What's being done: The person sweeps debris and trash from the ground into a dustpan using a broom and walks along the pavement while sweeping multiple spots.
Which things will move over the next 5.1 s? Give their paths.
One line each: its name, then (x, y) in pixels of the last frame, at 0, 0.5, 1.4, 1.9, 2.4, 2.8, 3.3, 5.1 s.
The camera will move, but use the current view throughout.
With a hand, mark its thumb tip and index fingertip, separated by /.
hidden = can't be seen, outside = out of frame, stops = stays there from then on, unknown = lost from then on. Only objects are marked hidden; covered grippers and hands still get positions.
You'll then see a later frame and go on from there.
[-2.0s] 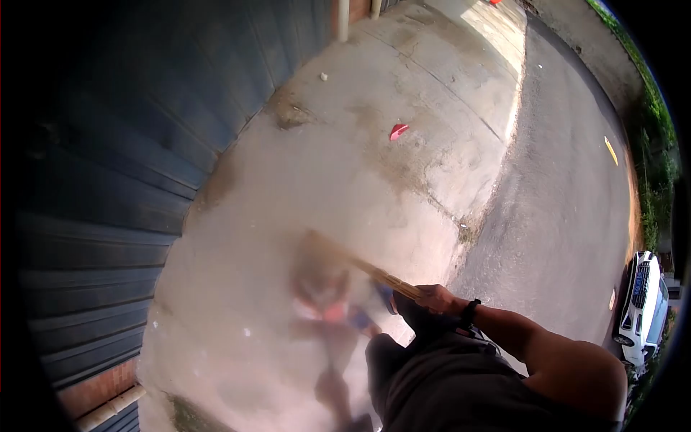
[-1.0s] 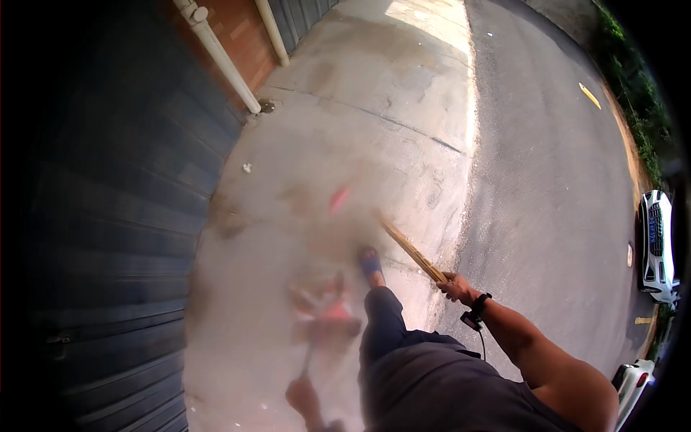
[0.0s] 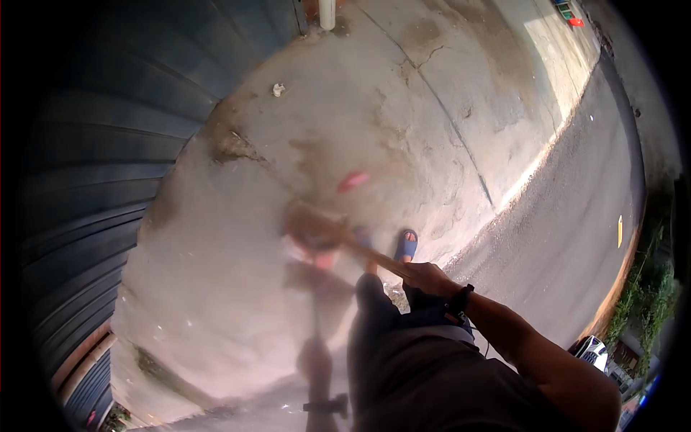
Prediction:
straw broom: (351, 244) (362, 207) (322, 76) (322, 173) (317, 203) (323, 224) (326, 243) (347, 140)
red long-handled dustpan with plastic bag: (313, 240) (319, 215) (308, 225) (291, 244) (293, 251) (298, 255) (307, 257) hidden
crumpled white paper scrap: (279, 90) (279, 90) (279, 90) (308, 203) hidden hidden hidden hidden
left hand: (321, 340)/(316, 344) (350, 326)/(347, 332) (343, 329)/(342, 332) (353, 331)/(352, 335) (352, 333)/(351, 337) (353, 340)/(352, 343) (359, 345)/(358, 348) unknown
right hand: (407, 278)/(403, 270) (403, 241)/(401, 237) (365, 89)/(366, 91) (381, 158)/(369, 153) (373, 211)/(361, 199) (402, 221)/(392, 215) (393, 240)/(382, 232) unknown

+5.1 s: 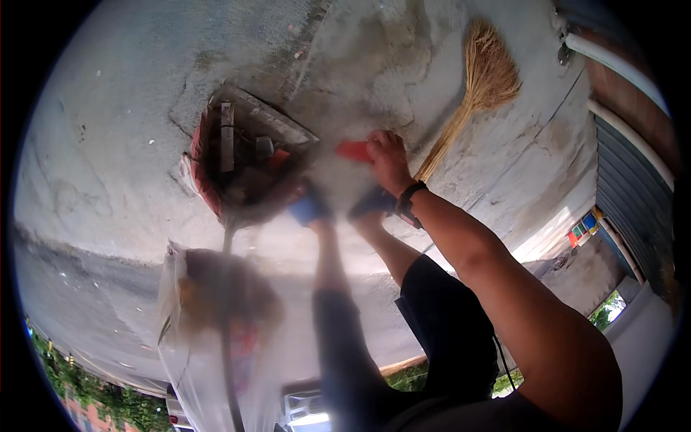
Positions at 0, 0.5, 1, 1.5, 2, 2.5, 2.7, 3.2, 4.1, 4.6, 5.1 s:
straw broom: (473, 99) (473, 99) (473, 99) (471, 105) (508, 142) (588, 181) hidden (475, 181) (332, 382) (214, 244) (276, 301)
red long-handled dustpan with plastic bag: hidden hidden (237, 160) (243, 161) (265, 211) (226, 374) (215, 393) (168, 393) (166, 427) (158, 415) (174, 398)

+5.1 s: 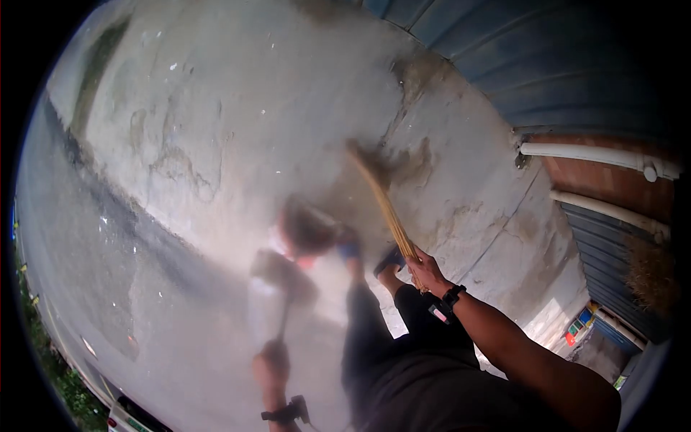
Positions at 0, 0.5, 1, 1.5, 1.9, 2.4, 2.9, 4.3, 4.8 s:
straw broom: (378, 192) (319, 244) (311, 271) (400, 311) (418, 327) (368, 357) (318, 372) (324, 345) (291, 377)
red long-handled dustpan with plastic bag: (307, 231) (289, 241) (288, 282) (297, 333) (270, 357) (254, 395) (253, 410) (269, 393) (264, 401)
left hand: (284, 346)/(278, 344) (281, 352)/(275, 353) (281, 356)/(276, 358) (290, 374)/(286, 370) (276, 397)/(273, 393) (277, 427)/(278, 428) outside (282, 429)/(281, 431) (280, 431)/(280, 431)
right hand: (405, 261)/(401, 258) (372, 292)/(365, 290) (365, 316)/(360, 313) (414, 362)/(416, 357) (421, 364)/(423, 365) (386, 384)/(388, 385) (353, 395)/(356, 394) (379, 373)/(372, 361) (326, 396)/(325, 387)

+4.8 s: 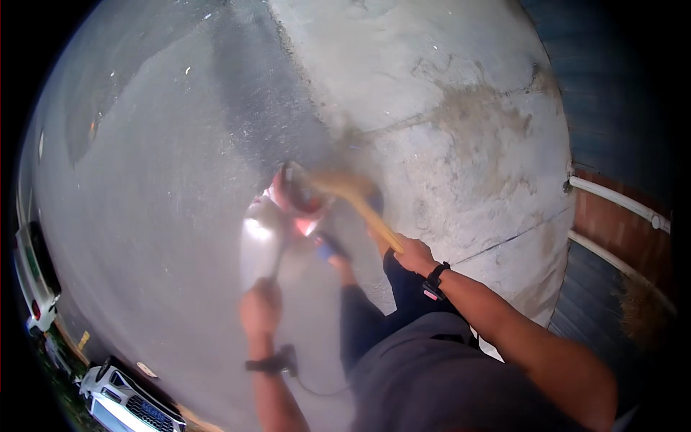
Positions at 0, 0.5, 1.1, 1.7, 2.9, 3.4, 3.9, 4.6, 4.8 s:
straw broom: (354, 198) (367, 181) (373, 165) (356, 191) (395, 217) (399, 239) (402, 263) (394, 191) (398, 161)
red long-handled dustpan with plastic bag: (299, 198) (296, 203) (300, 203) (292, 205) (252, 278) (250, 291) (248, 300) (252, 286) (254, 285)
left hand: (275, 285)/(269, 288) (271, 284)/(265, 290) (272, 284)/(266, 290) (267, 286)/(259, 291) (259, 320)/(253, 319) unknown
right hand: (395, 251)/(397, 238) (384, 231)/(386, 218) (393, 226)/(394, 213) (404, 247)/(402, 230) (444, 279)/(449, 279) unknown

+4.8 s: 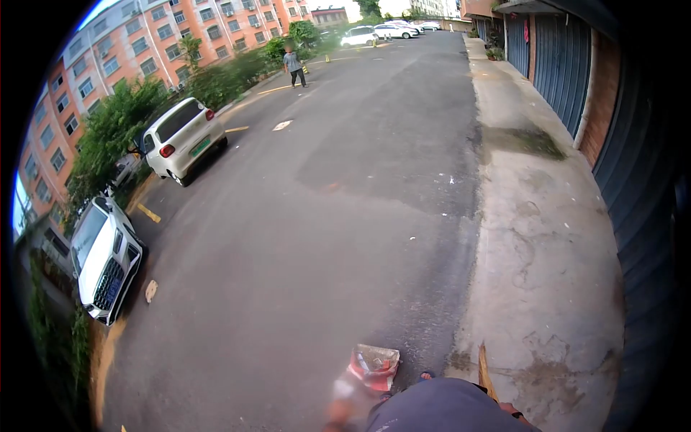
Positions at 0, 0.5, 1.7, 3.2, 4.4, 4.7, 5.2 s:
straw broom: (485, 373) (509, 374) hidden (481, 254) (463, 247) (456, 243) (453, 236)
red long-handled dustpan with plastic bag: (374, 367) (369, 375) hidden (368, 255) (358, 262) stops
right hand: (489, 409)/(489, 410) (504, 401)/(503, 406) unknown

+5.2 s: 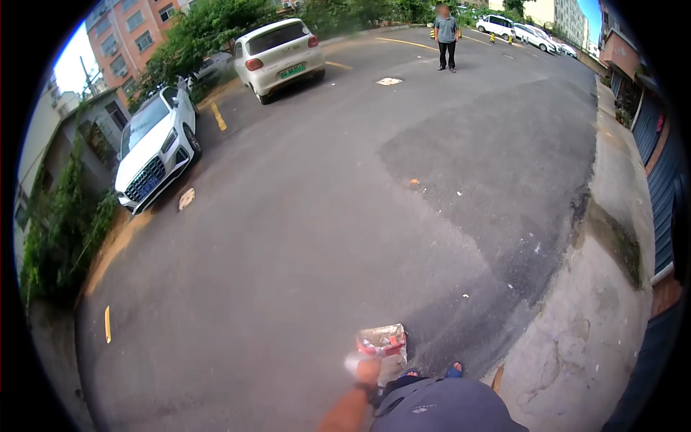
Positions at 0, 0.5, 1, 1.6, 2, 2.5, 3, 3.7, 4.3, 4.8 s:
straw broom: (498, 378) (499, 391) (499, 412) (499, 413) (501, 410) (502, 411) (505, 408) (518, 394) (546, 375) (550, 368)
red long-handled dustpan with plastic bag: (382, 343) (393, 343) (404, 348) (407, 349) (409, 349) (411, 351) (411, 350) (420, 346) (432, 341) (465, 314)
left hand: (375, 367)/(376, 367) (375, 363)/(373, 362) (368, 367)/(366, 364) (365, 373)/(364, 366) (368, 370)/(366, 363) (369, 366)/(366, 361) (369, 363)/(366, 357) (375, 369)/(372, 361) (403, 359)/(399, 355) (455, 318)/(450, 318)
right hand: (500, 409)/(501, 412) (488, 427)/(488, 431) outside outside outside outside outside (506, 418)/(505, 422) (534, 401)/(531, 404) (541, 388)/(540, 391)

